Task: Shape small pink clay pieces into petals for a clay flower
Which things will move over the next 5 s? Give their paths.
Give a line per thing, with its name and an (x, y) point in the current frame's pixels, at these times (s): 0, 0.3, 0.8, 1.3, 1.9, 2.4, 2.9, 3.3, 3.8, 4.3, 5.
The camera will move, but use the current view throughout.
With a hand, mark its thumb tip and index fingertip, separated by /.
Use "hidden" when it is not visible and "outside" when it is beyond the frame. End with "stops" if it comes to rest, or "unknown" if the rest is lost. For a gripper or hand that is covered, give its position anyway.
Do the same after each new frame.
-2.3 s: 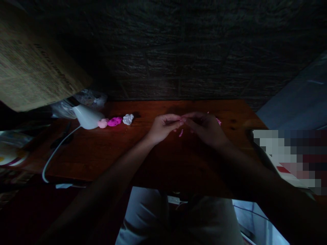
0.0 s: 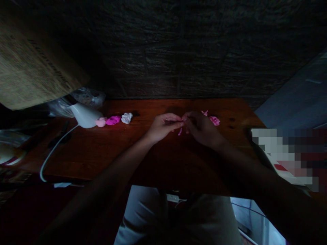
left hand: (184, 124)/(182, 122) (184, 124)/(184, 122) (183, 122)/(183, 121) (183, 123)/(183, 121) (182, 121)/(182, 120) (185, 122)/(184, 120) (183, 118)/(182, 121) stops

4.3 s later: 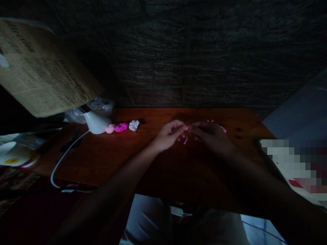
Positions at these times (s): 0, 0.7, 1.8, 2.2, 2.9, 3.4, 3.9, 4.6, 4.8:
thin pink clay strip: (186, 141) (186, 141) (186, 141) (186, 141) (186, 141) (187, 142) (187, 142) (189, 140) (188, 132)
left hand: (188, 128)/(186, 130) (187, 126)/(188, 130) (188, 129)/(188, 131) (187, 129)/(188, 131) (183, 132)/(189, 132) (185, 141)/(191, 143) (188, 142)/(190, 143) (188, 141)/(189, 141) (191, 136)/(188, 134)
right hand: (186, 126)/(186, 131) (185, 127)/(185, 132) (185, 128)/(184, 131) (185, 128)/(186, 131) (187, 125)/(188, 131) (192, 125)/(193, 120) stops

